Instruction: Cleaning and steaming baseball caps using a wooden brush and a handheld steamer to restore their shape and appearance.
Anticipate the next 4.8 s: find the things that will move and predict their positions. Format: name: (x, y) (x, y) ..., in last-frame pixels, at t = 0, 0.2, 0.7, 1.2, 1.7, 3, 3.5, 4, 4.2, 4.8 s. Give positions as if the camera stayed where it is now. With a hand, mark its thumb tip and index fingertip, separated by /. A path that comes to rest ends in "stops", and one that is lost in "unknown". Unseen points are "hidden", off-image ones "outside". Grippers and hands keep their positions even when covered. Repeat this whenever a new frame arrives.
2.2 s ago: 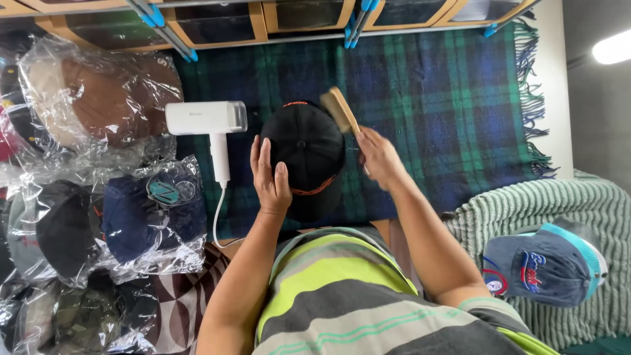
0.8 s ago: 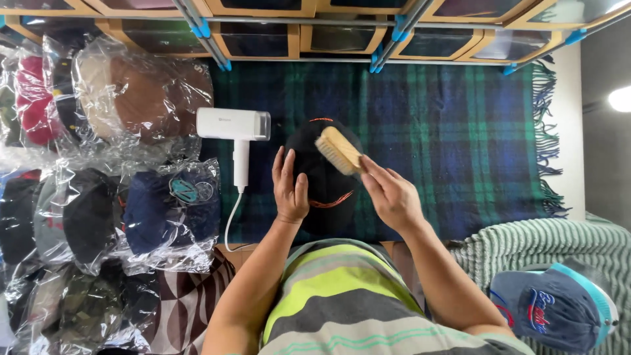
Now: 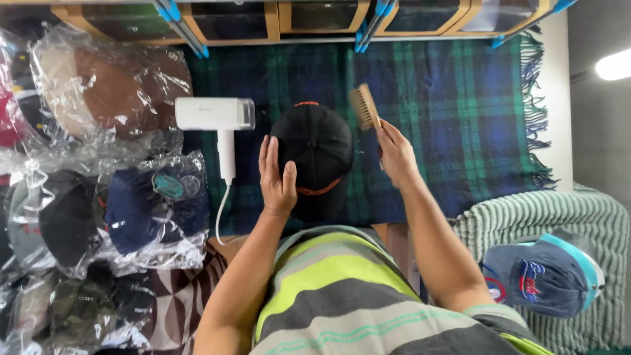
wooden bristle brush: (366, 107) (360, 166) (360, 166) (365, 130) (332, 143) (301, 100) (294, 83) (288, 142) (261, 173) (262, 171)
left hand: (290, 164)/(273, 139) (282, 183)/(260, 162) (298, 204)/(289, 199) (297, 204)/(289, 197) (296, 205)/(288, 201) (281, 115)/(282, 97) (277, 92)/(278, 83) (275, 169)/(270, 148) (255, 190)/(253, 181) (258, 188)/(254, 179)
right hand: (376, 130)/(378, 122) (366, 179)/(368, 170) (370, 197)/(371, 191) (378, 150)/(372, 158) (354, 166)/(354, 168) (315, 176)/(315, 172) (315, 174)/(316, 171) (319, 165)/(319, 162) (318, 157)/(321, 143) (317, 152)/(324, 126)

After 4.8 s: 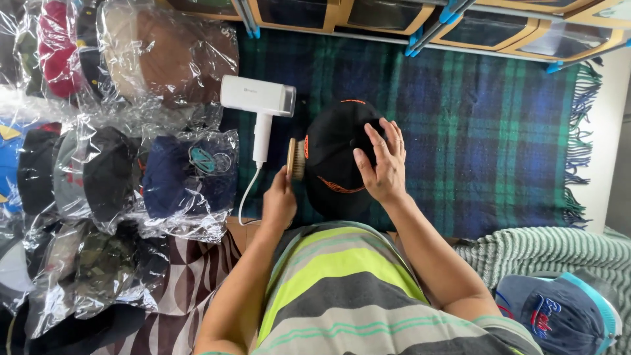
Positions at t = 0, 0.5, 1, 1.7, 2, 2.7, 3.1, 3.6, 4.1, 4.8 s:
wooden bristle brush: (295, 160) (340, 142) (305, 113) (361, 112) (338, 81) (297, 121) (298, 139) (290, 162) (355, 163) (289, 177)
left hand: (289, 176)/(286, 167) (322, 166)/(325, 145) (305, 122)/(292, 125) (338, 117)/(346, 105) (325, 89)/(328, 90) (285, 140)/(286, 132) (289, 167)/(285, 147) (287, 183)/(283, 170) (341, 192)/(338, 170) (286, 202)/(278, 185)
right hand: (356, 151)/(368, 125) (356, 152)/(371, 126) (356, 151)/(375, 126) (356, 153)/(379, 126) (359, 153)/(382, 128) (361, 153)/(381, 127) (373, 150)/(385, 125) stops

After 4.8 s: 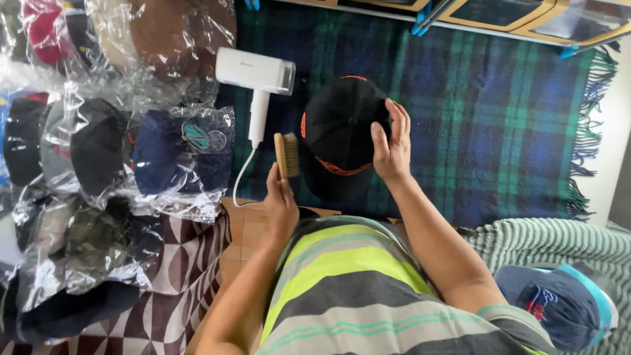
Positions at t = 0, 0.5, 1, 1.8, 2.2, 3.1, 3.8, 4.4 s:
wooden bristle brush: (286, 157) (341, 131) (292, 135) (349, 71) (343, 67) (319, 77) (294, 109) (293, 149)
left hand: (283, 183)/(275, 165) (330, 161)/(323, 138) (290, 157)/(284, 143) (332, 76)/(331, 81) (322, 72)/(324, 71) (301, 100)/(299, 81) (289, 140)/(285, 122) (291, 168)/(289, 157)

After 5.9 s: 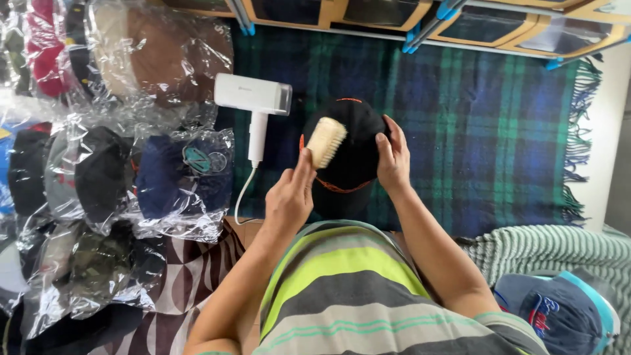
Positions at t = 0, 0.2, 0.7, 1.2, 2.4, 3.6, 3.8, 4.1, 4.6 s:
wooden bristle brush: (324, 143) (292, 157) (347, 133) (342, 118) (308, 91) (367, 91) (387, 112) (384, 117) (409, 133)
left hand: (311, 174)/(307, 151) (290, 182)/(284, 168) (334, 161)/(333, 138) (326, 143)/(331, 123) (296, 107)/(289, 108) (359, 169)/(355, 149) (356, 163)/(355, 142) (351, 161)/(350, 139) (338, 139)/(335, 123)
right hand: (379, 134)/(386, 116) (380, 131)/(387, 113) (382, 135)/(387, 115) (383, 134)/(387, 115) (380, 138)/(395, 115) (390, 102)/(387, 106) (404, 121)/(409, 139) (402, 140)/(395, 137) (418, 165)/(425, 151)

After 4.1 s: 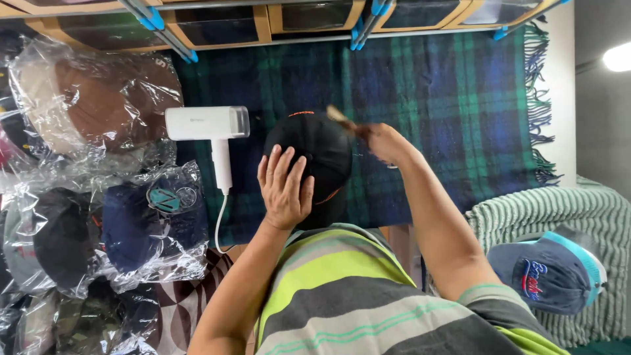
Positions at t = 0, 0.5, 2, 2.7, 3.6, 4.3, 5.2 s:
wooden bristle brush: (342, 121) (364, 137) (375, 183) (350, 158) (366, 131) (296, 208) (287, 229)
left hand: (311, 178)/(305, 157) (294, 158)/(287, 143) (300, 122)/(298, 111) (291, 122)/(295, 113) (292, 120)/(289, 114) (299, 128)/(296, 112) (294, 128)/(292, 113)
right hand: (363, 142)/(358, 138) (380, 167)/(384, 151) (379, 204)/(384, 199) (359, 187)/(357, 181) (376, 159)/(378, 154) (318, 226)/(325, 214) (306, 255)/(318, 236)

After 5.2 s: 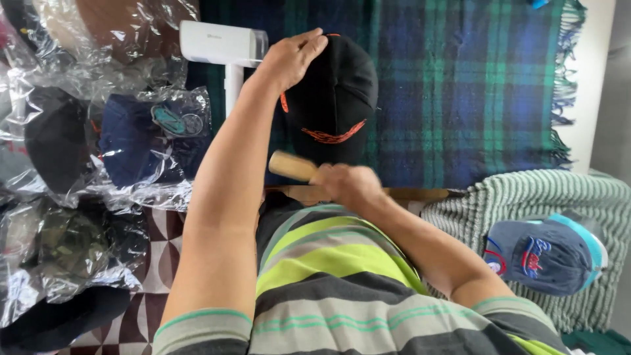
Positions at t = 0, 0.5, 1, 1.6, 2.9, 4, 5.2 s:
wooden bristle brush: (294, 168) (289, 176) (325, 175) (374, 144) (365, 119) (384, 103) (343, 162)
right hand: (311, 195)/(325, 181) (308, 185)/(324, 177) (345, 188)/(351, 182) (381, 164)/(384, 170) (377, 150)/(381, 151) (390, 131)/(390, 143) (365, 167)/(367, 152)

